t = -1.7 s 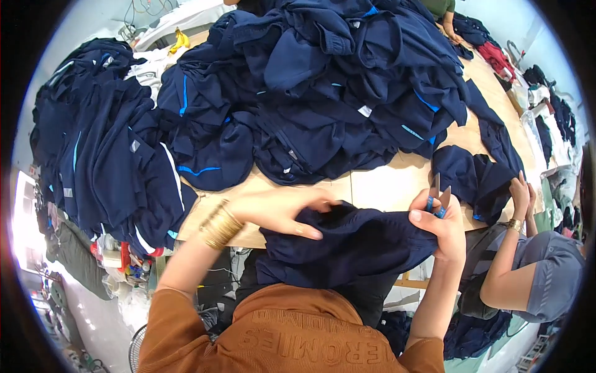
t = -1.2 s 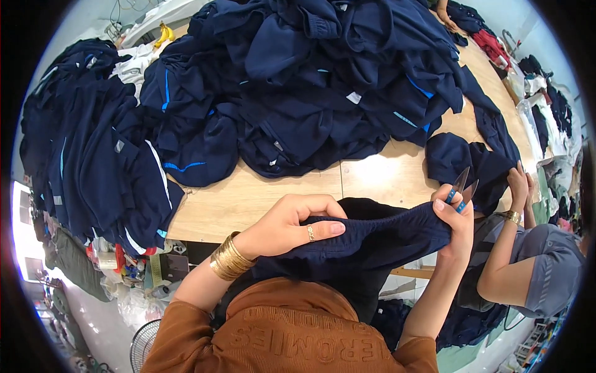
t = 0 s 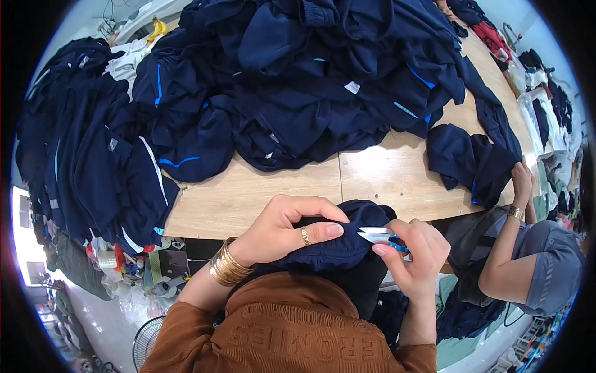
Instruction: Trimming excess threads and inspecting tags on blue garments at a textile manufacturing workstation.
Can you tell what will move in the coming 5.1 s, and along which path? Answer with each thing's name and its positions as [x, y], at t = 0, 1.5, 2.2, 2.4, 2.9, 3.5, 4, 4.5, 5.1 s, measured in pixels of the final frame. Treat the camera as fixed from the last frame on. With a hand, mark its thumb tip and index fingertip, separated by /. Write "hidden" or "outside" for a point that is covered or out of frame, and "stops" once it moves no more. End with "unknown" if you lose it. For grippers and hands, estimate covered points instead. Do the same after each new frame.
navy shorts with white stripe: [340, 247] [342, 250] [346, 244] [347, 245] [344, 247] [346, 253] [339, 261] stops
blue-handled thread snips: [386, 239] [386, 237] [420, 218] [422, 219] [407, 222] [398, 238] [383, 258] [382, 255] [382, 253]
left hand: [338, 232]/[345, 226] [339, 231]/[345, 229] [322, 255]/[329, 237] [322, 258]/[331, 237] [326, 263]/[336, 241] [339, 249]/[344, 240] [339, 250]/[342, 242] [340, 249]/[340, 242] [341, 245]/[339, 239]
right hand: [371, 247]/[391, 231] [371, 244]/[389, 232] [385, 228]/[392, 232] [386, 229]/[394, 233] [374, 225]/[379, 228] [377, 246]/[395, 223] [369, 265]/[387, 249] [370, 261]/[390, 246] [369, 258]/[387, 245]

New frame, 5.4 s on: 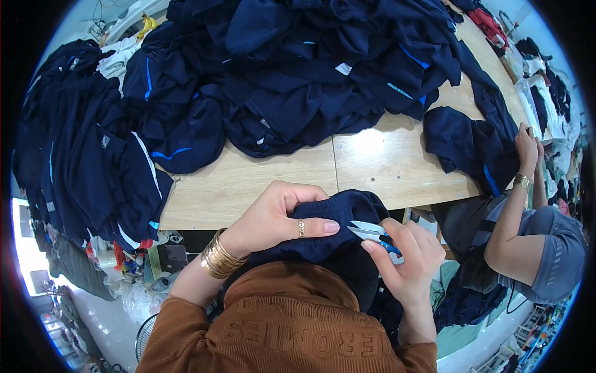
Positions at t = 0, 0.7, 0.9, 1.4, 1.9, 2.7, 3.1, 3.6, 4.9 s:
navy shorts with white stripe: [335, 242] [337, 242] [338, 242] [338, 241] [337, 240] [337, 242] [336, 242] [336, 245] [334, 223]
blue-handled thread snips: [378, 236] [380, 235] [377, 235] [378, 233] [385, 231] [377, 232] [384, 235] [376, 239] [427, 201]
left hand: [337, 228]/[334, 224] [337, 226]/[334, 223] [338, 225]/[334, 221] [339, 224]/[336, 220] [336, 220]/[334, 217] [340, 222]/[337, 219] [338, 224]/[337, 222] [339, 227]/[337, 225] [306, 234]/[311, 216]
right hand: [365, 242]/[385, 228] [367, 242]/[383, 230] [369, 239]/[386, 229] [368, 237]/[386, 227] [371, 236]/[388, 224] [368, 238]/[384, 225] [369, 241]/[382, 227] [365, 243]/[381, 231] [388, 216]/[395, 203]

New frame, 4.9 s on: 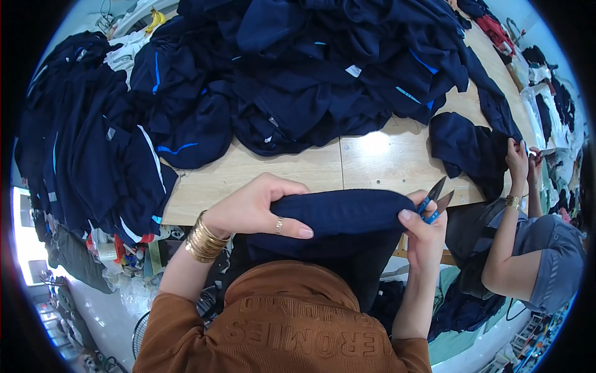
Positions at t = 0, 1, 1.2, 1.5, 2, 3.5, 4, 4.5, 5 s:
navy shorts with white stripe: [340, 224] [339, 235] [333, 239] [335, 242] [335, 242] [348, 244] [352, 235] [341, 240] [337, 235]
blue-handled thread snips: [432, 204] [415, 206] [386, 213] [395, 210] [398, 207] [412, 223] [444, 211] [413, 211] [426, 209]
left hand: [312, 233]/[317, 215] [345, 221]/[347, 215] [345, 216]/[350, 207] [349, 222]/[352, 205] [346, 220]/[354, 201] [357, 222]/[363, 216] [342, 231]/[341, 231] [350, 224]/[355, 220] [342, 203]/[352, 213]
right hand: [393, 218]/[400, 206] [378, 206]/[383, 197] [357, 212]/[365, 216] [363, 210]/[368, 219] [365, 207]/[369, 215] [379, 218]/[377, 225] [407, 201]/[410, 214] [387, 205]/[393, 207] [384, 218]/[391, 207]

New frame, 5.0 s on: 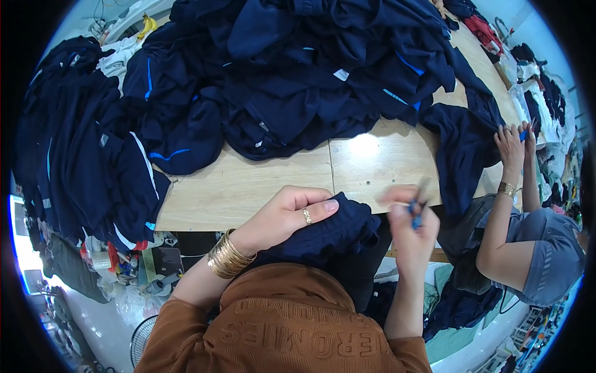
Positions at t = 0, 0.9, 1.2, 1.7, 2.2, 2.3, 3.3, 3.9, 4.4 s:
navy shorts with white stripe: [331, 235] [339, 229] [338, 229] [338, 240] [344, 245] [344, 245] [351, 228] [286, 194] [312, 178]
blue-handled thread snips: [417, 206] [431, 192] [448, 185] [414, 202] [402, 236] [400, 240] [460, 192] [506, 142] hidden
left hand: [335, 203]/[344, 213] [317, 235]/[311, 227] [310, 243]/[313, 227] [349, 212]/[354, 208] [357, 221]/[364, 218] [358, 221]/[365, 218] [316, 234]/[323, 215] [153, 164]/[146, 174] [202, 201]/[221, 150]
right hand: [376, 216]/[382, 206] [402, 193]/[404, 196] [420, 184]/[418, 188] [384, 207]/[384, 207] [380, 248]/[403, 221] [379, 250]/[402, 225] [421, 202]/[432, 182] [482, 138]/[479, 130] [481, 14]/[466, 4]

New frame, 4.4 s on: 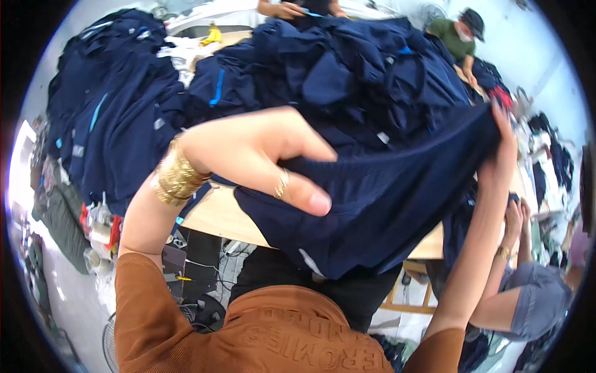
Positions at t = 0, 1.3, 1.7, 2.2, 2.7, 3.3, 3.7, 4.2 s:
navy shorts with white stripe: [368, 205] [340, 216] [348, 217] [361, 189] [351, 209] [348, 192] stops
blue-handled thread snips: hidden [386, 271] [381, 272] [394, 250] [426, 231] [379, 254] [352, 272] [369, 277]
left hand: [311, 196]/[320, 169] [352, 245]/[354, 241] [371, 191]/[369, 187] [381, 232]/[411, 223] [355, 203]/[350, 193] [353, 210]/[352, 212] [359, 204]/[361, 218] [358, 208]/[367, 215]
right hand: [494, 104]/[486, 94] [374, 266]/[376, 268] [372, 269]/[372, 268] [383, 247]/[385, 232] [410, 231]/[408, 232] [375, 241]/[381, 228] [354, 270]/[357, 247] [368, 272]/[371, 255]

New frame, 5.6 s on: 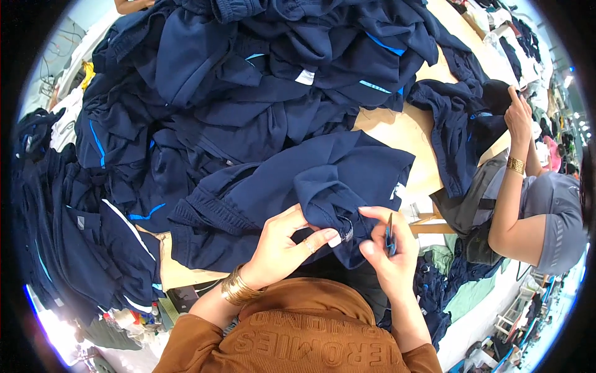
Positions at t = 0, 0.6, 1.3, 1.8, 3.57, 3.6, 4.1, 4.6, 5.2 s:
blue-handled thread snips: [390, 239] [352, 267] [368, 239] [365, 238] [363, 241] [363, 241] [365, 239] [361, 239] [365, 243]
left hand: [331, 237]/[331, 220] [323, 228]/[329, 217] [336, 233]/[339, 219] [336, 233]/[340, 220] [308, 212]/[314, 194] [308, 212]/[314, 194] [317, 218]/[320, 203] [321, 222]/[323, 204] [324, 225]/[326, 202]
right hand: [355, 241]/[365, 215] [347, 232]/[346, 228] [352, 245]/[370, 230] [351, 245]/[367, 233] [348, 244]/[365, 234] [348, 243]/[365, 234] [351, 243]/[371, 230] [349, 243]/[369, 231] [343, 235]/[349, 218]

